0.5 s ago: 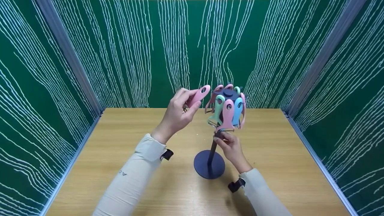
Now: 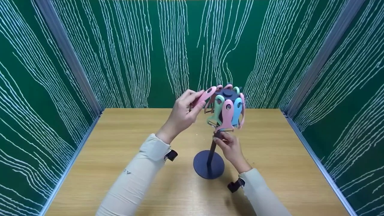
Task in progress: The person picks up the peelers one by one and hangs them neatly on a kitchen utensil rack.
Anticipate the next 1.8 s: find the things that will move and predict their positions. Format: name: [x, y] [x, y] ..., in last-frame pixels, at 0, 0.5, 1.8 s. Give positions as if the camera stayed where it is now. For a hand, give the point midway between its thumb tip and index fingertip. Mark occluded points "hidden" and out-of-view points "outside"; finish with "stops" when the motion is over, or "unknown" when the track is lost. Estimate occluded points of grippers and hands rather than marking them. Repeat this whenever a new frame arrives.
pink peeler: [202, 98] [206, 101] [210, 104]
left hand: [212, 96] [215, 99] [194, 118]

